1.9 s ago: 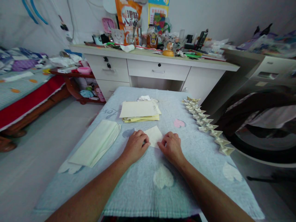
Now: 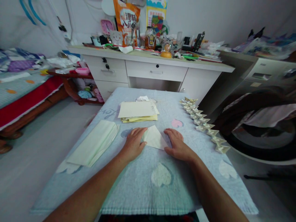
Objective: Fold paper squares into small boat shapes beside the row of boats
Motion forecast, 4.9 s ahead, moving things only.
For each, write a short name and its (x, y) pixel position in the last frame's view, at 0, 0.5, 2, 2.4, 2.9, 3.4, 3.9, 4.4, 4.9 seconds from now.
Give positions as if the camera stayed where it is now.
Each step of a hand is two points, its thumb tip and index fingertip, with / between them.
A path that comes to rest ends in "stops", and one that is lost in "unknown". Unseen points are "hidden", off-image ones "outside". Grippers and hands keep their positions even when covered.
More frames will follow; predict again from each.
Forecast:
left hand: (145, 142)/(149, 129) (145, 142)/(145, 123) (148, 148)/(153, 149) (150, 155)/(154, 154) (151, 148)/(151, 152) (149, 145)/(147, 148) (148, 144)/(145, 148) stops
right hand: (166, 148)/(163, 133) (159, 143)/(161, 137) (158, 139)/(163, 124) (158, 142)/(158, 136) (163, 150)/(158, 149) (158, 148)/(159, 150) (158, 148)/(155, 145) (155, 145)/(156, 144) (154, 143)/(155, 143)

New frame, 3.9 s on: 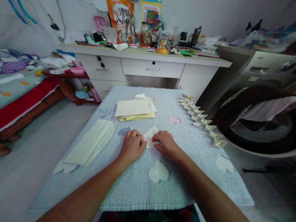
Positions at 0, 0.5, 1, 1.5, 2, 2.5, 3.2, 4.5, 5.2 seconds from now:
left hand: (146, 141)/(143, 146) (146, 141)/(142, 146) (145, 141)/(143, 144) (145, 141)/(143, 144) (146, 143)/(149, 143) (142, 145)/(146, 141) (138, 146)/(146, 141) (149, 144)/(148, 125) (149, 137)/(146, 132)
right hand: (156, 145)/(153, 142) (153, 142)/(154, 142) (152, 140)/(153, 140) (152, 145)/(154, 141) (153, 142)/(152, 141) (145, 144)/(152, 141) (158, 147)/(153, 143) (156, 142)/(156, 137) (154, 137)/(158, 139)

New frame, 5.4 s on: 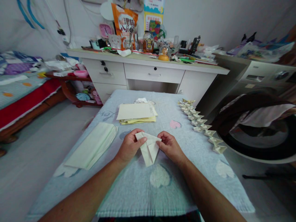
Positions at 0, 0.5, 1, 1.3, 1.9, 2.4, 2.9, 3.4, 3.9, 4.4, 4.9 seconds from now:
folded cream paper sheet: (149, 147) (155, 146) (154, 147) (151, 142) stops
left hand: (147, 138)/(144, 135) (148, 142)/(150, 142) (145, 146)/(151, 143) (146, 143)/(149, 138) (146, 148)/(152, 144) (148, 154)/(152, 146) (148, 152)/(152, 146) (149, 150)/(152, 146) (148, 148)/(150, 146) (147, 152)/(149, 148) (146, 148)/(149, 147)
right hand: (156, 142)/(158, 141) (159, 139)/(163, 132) (158, 142)/(157, 139) (157, 143)/(155, 137) (156, 145)/(152, 145) (155, 153)/(153, 145) (154, 152)/(153, 145) (155, 150)/(153, 145) (156, 147)/(153, 146) (156, 144)/(154, 146) (155, 149)/(151, 146)

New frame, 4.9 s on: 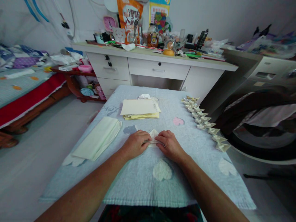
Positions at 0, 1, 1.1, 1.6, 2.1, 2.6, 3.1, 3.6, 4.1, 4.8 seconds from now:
left hand: (149, 143)/(152, 143) (150, 139)/(148, 141) (149, 139)/(148, 140) (148, 138)/(145, 140) (149, 138)/(146, 140) (144, 136)/(141, 139) (151, 143)/(154, 143) (153, 150)/(157, 143) (154, 150)/(157, 143) (147, 139)/(145, 138)
right hand: (157, 144)/(154, 141) (159, 138)/(160, 140) (160, 138)/(160, 140) (161, 137)/(163, 140) (155, 139)/(156, 137) (157, 138)/(158, 136) (157, 137)/(159, 136) (165, 137)/(167, 139) (160, 138)/(158, 138) (153, 138)/(159, 137)

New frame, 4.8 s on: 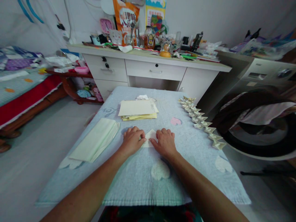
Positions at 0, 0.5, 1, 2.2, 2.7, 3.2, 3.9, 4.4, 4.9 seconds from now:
folded cream paper sheet: (148, 139) (152, 140) (151, 139) (165, 128) (152, 136) stops
left hand: (145, 140)/(143, 139) (141, 139)/(141, 138) (141, 139)/(145, 135) (152, 139)/(149, 136) (147, 141)/(151, 137) (142, 143)/(148, 141) (144, 139)/(144, 141) (143, 136)/(141, 139) (141, 136)/(140, 139)
right hand: (151, 139)/(157, 137) (165, 140)/(168, 132) (158, 141)/(160, 135) (164, 131)/(163, 129) (157, 140)/(155, 138) (162, 143)/(159, 142) (161, 136)/(161, 137) stops

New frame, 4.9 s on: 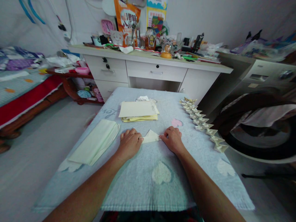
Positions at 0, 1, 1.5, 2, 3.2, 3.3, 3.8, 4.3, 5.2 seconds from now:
left hand: (142, 138)/(141, 141) (144, 142)/(153, 142) (147, 146)/(153, 142) (147, 146)/(154, 142) (146, 140)/(145, 141) (146, 141)/(144, 140) (141, 141)/(140, 141) (141, 141)/(143, 138) (145, 140)/(142, 140)
right hand: (161, 136)/(164, 138) (161, 136)/(164, 139) (161, 135)/(164, 138) (165, 132)/(163, 131) (150, 139)/(154, 138) (149, 140)/(154, 139) (158, 138)/(160, 136) (152, 142)/(151, 134) (154, 137)/(154, 137)

